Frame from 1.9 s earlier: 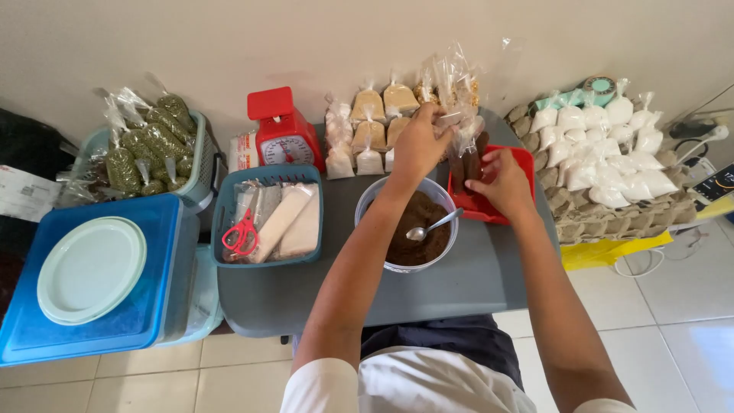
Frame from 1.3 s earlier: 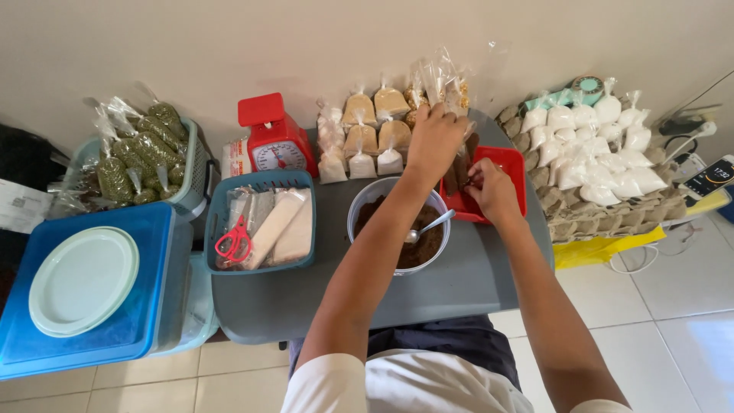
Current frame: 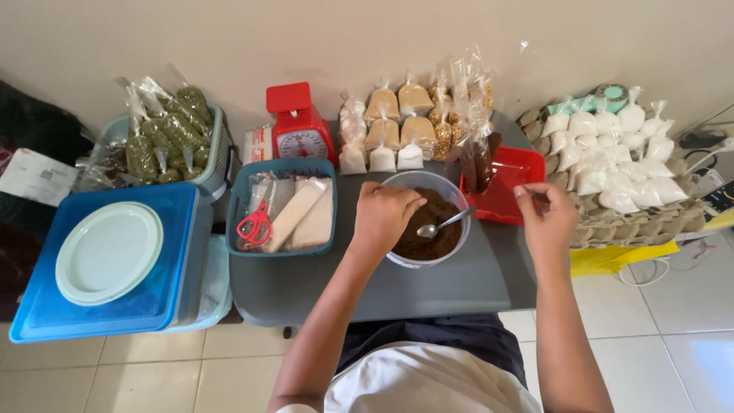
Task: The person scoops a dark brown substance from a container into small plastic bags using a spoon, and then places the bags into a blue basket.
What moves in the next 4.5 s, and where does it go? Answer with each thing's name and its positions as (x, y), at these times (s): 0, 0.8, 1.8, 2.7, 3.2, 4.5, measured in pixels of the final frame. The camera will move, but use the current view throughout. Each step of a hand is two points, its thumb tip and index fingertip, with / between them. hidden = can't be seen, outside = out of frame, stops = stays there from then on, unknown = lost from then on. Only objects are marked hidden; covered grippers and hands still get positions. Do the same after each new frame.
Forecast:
narrow clear plastic bag: hidden hidden hidden (312, 179) (311, 181) (348, 199)
left hand: (420, 204)/(416, 202) (422, 221)/(414, 222) (340, 193)/(323, 175) (312, 213)/(298, 185) (313, 213)/(300, 185) (350, 215)/(323, 181)
right hand: (515, 188)/(522, 188) (428, 225)/(427, 227) (414, 226)/(416, 208) (317, 182)/(313, 157) (315, 175)/(317, 172) (373, 202)/(377, 185)

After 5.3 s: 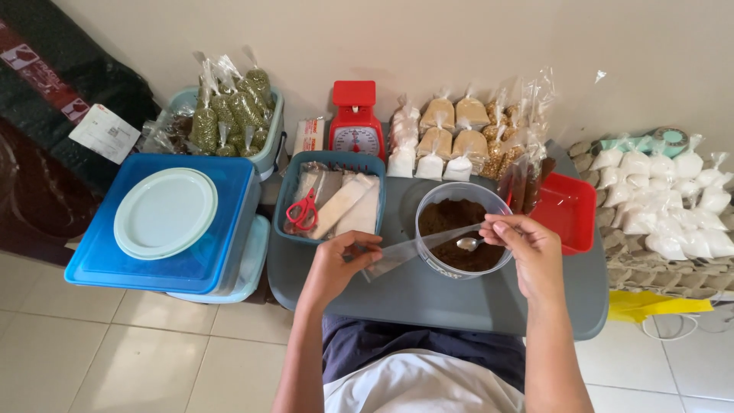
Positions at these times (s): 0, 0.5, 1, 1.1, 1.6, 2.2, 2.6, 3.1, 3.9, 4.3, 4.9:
metal spoon: (474, 242) (474, 242) (474, 242) (474, 242) (474, 242) (474, 242) (474, 242) (474, 242) (483, 232) (493, 230) (495, 228)
narrow clear plastic bag: (422, 244) (418, 242) (431, 240) (433, 243) (444, 249) (437, 240) (430, 234) (423, 239) (420, 243) (425, 241) (428, 245)
left hand: (378, 260)/(379, 240) (352, 257)/(351, 238) (422, 264)/(419, 246) (442, 266)/(433, 242) (444, 253)/(447, 244) (455, 247)/(449, 231) (439, 243)/(438, 219) (428, 246)/(424, 224) (428, 244)/(424, 238) (431, 242)/(423, 216) (434, 248)/(429, 220)
right hand: (496, 223)/(491, 216) (500, 224)/(502, 214) (461, 244)/(465, 237) (446, 249)/(454, 243) (448, 249)/(451, 244) (461, 236)/(457, 230) (447, 234)/(451, 211) (445, 226)/(452, 208) (485, 239)/(477, 233) (527, 236)/(517, 230) (543, 223)/(516, 229)

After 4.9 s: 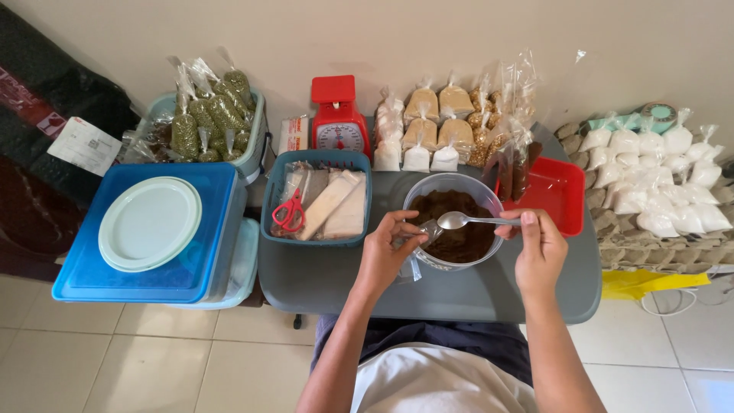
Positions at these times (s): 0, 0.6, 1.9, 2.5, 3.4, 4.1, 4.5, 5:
metal spoon: (476, 220) (472, 219) (456, 235) (458, 234) (450, 231) (449, 228) (470, 219) (475, 216)
left hand: (424, 241)/(417, 214) (427, 243)/(420, 216) (445, 245)/(443, 229) (438, 245)/(441, 226) (428, 243)/(428, 227) (437, 242)/(429, 219) (427, 244)/(421, 222) (427, 241)/(422, 219)
right hand: (530, 210)/(503, 218) (521, 210)/(495, 217) (486, 218)/(464, 230) (488, 221)/(467, 226) (481, 213)/(464, 219) (481, 210)/(464, 216) (513, 201)/(494, 206) (520, 201)/(502, 204)

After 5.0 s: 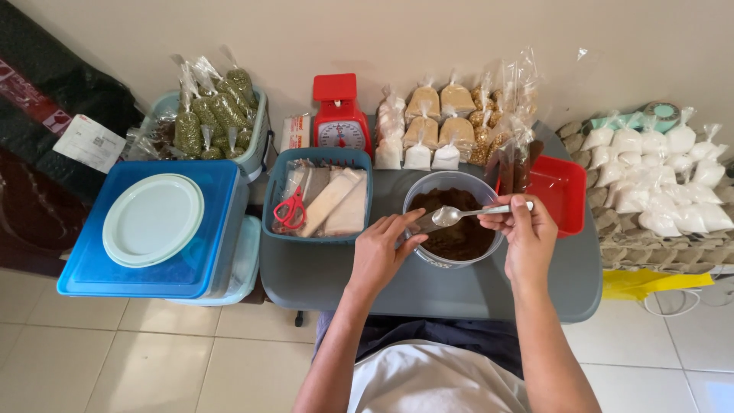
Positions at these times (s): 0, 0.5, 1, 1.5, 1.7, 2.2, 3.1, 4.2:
metal spoon: (475, 212) (502, 203) (505, 200) (489, 204) (492, 204) (490, 205) (468, 210) (472, 208)
left hand: (428, 237)/(423, 215) (425, 235)/(422, 216) (418, 233)/(414, 222) (415, 229)/(411, 223) (416, 229)/(411, 223) (409, 223)/(410, 222) (406, 227)/(408, 223) (398, 223)/(401, 222)
right hand: (521, 198)/(503, 201) (549, 198)/(532, 195) (539, 192)/(525, 193) (526, 195)/(510, 198) (527, 194)/(511, 197) (522, 196)/(507, 199) (435, 212)/(466, 214) (485, 177)/(470, 193)

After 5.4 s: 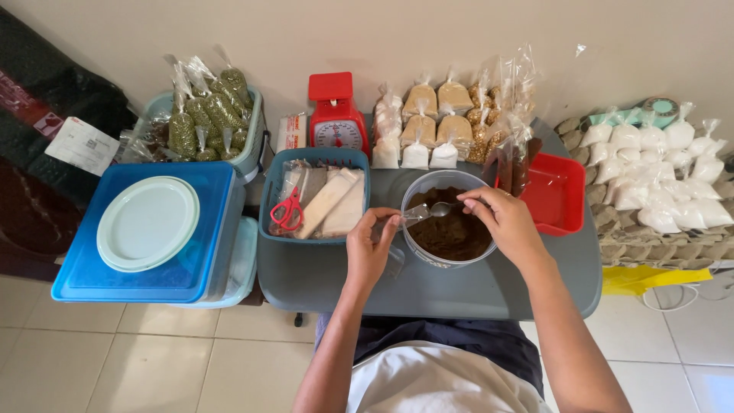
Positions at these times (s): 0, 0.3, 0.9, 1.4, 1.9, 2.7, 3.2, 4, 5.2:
metal spoon: (454, 205) (467, 211) (457, 222) (468, 215) (461, 219) (490, 206) (493, 208) (484, 209) (462, 211)
narrow clear plastic bag: (406, 219) (405, 220) (407, 219) (408, 219) (407, 219) (413, 221) (422, 220) (427, 223) (431, 218)
left hand: (396, 218)/(399, 215) (397, 217)/(400, 214) (397, 218)/(399, 215) (397, 219)/(400, 214) (397, 219)/(400, 214) (406, 220)/(408, 218) (417, 219)/(419, 217) (426, 221)/(428, 218) (426, 220)/(427, 218)
right hand: (466, 202)/(460, 202) (486, 197)/(477, 202) (454, 211)/(452, 217) (472, 205)/(464, 212) (462, 209)/(459, 217) (539, 185)/(515, 193) (540, 187)/(517, 196) (525, 181)/(505, 193) (468, 205)/(464, 213)

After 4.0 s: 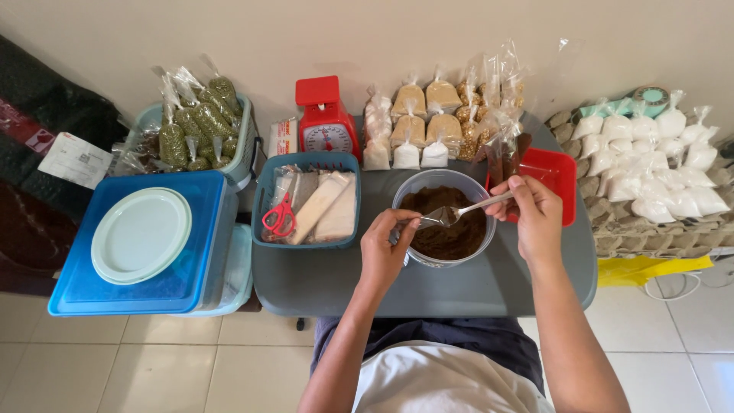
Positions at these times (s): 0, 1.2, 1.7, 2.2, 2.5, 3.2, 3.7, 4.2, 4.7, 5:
metal spoon: (474, 206) (448, 210) (450, 201) (464, 214) (457, 220) (460, 217) (487, 202) (480, 202) (474, 203) (467, 205)
left hand: (416, 221)/(418, 218) (415, 221)/(416, 218) (403, 218)/(403, 216) (399, 216)/(400, 216) (400, 216)/(401, 215) (403, 217)/(403, 217) (406, 220)/(408, 220) (412, 223)/(412, 222) stops
right hand: (514, 177)/(494, 190) (454, 204)/(451, 212) (483, 201)/(468, 203) (480, 197)/(474, 203) (455, 213)/(459, 218) (480, 198)/(469, 207) (533, 176)/(512, 187) (523, 171)/(503, 183) (516, 171)/(497, 185) (506, 173)/(489, 188)

